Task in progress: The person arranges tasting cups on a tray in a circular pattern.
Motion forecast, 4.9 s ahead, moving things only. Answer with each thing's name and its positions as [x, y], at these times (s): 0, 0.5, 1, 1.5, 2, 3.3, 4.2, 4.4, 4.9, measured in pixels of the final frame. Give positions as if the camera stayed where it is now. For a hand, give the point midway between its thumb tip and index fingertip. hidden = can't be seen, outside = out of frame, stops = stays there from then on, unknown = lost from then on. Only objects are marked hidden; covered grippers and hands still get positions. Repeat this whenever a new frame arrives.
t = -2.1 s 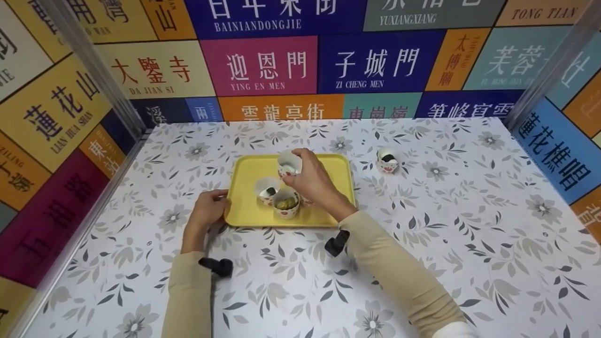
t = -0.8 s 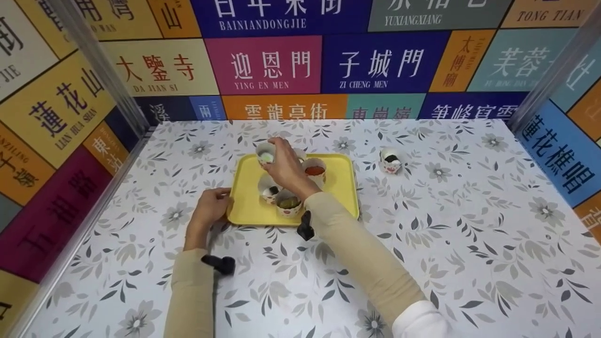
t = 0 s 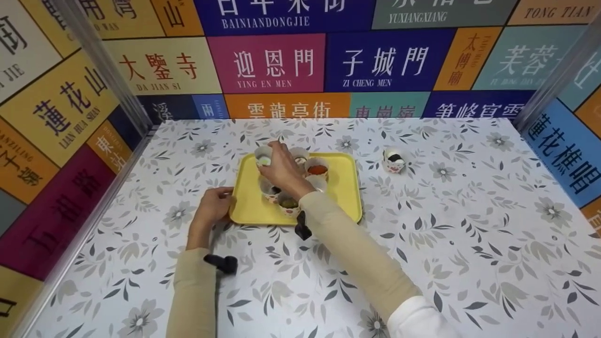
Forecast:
paper cup with pale green food: [265, 158] [266, 165] [266, 167] [265, 172] stops
right hand: [269, 151] [272, 157] [272, 161] [273, 163] [280, 152] [332, 137] [377, 134] [386, 132] [400, 131]

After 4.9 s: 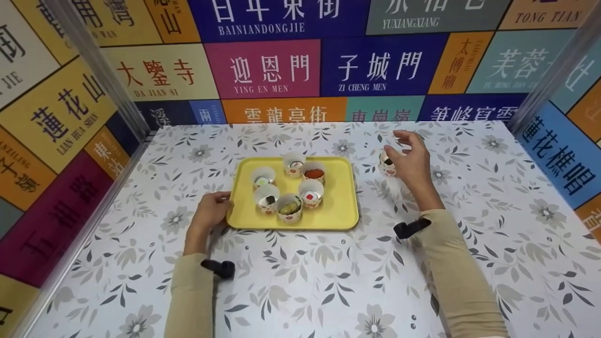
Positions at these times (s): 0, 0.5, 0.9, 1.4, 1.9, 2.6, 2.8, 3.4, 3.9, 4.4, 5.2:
paper cup with black and white food: [388, 163] [388, 163] [388, 163] [391, 162] [392, 163] [393, 161] [393, 160] [388, 154] [383, 150] [373, 151] [356, 156]
right hand: [395, 135] [400, 141] [399, 148] [398, 153] [397, 158] [399, 155] [399, 154] [393, 148] [387, 144] [377, 145] [362, 151]

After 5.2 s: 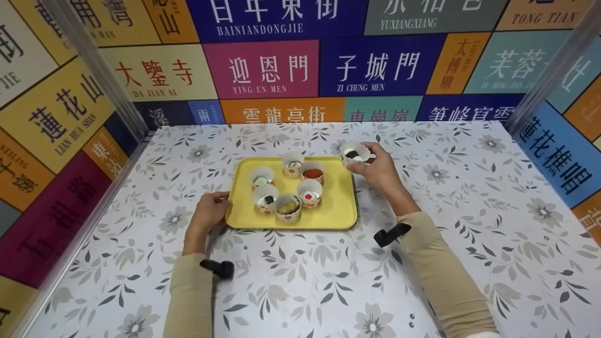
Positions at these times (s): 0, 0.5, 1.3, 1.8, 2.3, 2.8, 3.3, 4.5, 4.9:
paper cup with black and white food: [354, 156] [343, 160] [324, 165] [313, 161] [298, 161] [286, 158] [276, 154] [271, 151] [269, 150]
right hand: [360, 151] [348, 157] [327, 160] [315, 155] [302, 155] [289, 152] [283, 149] [276, 144] [275, 144]

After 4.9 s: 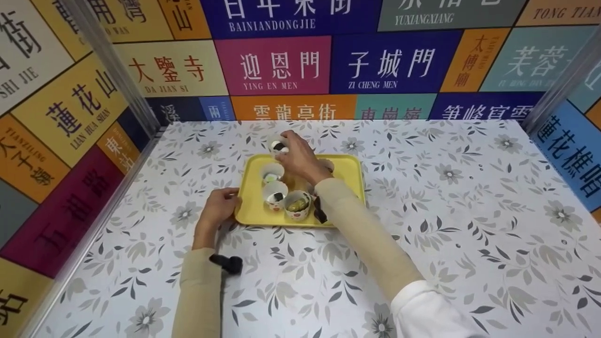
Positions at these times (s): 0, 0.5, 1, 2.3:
paper cup with black and white food: [279, 147] [279, 153] [279, 160] [283, 163]
right hand: [285, 141] [285, 146] [284, 149] [300, 153]

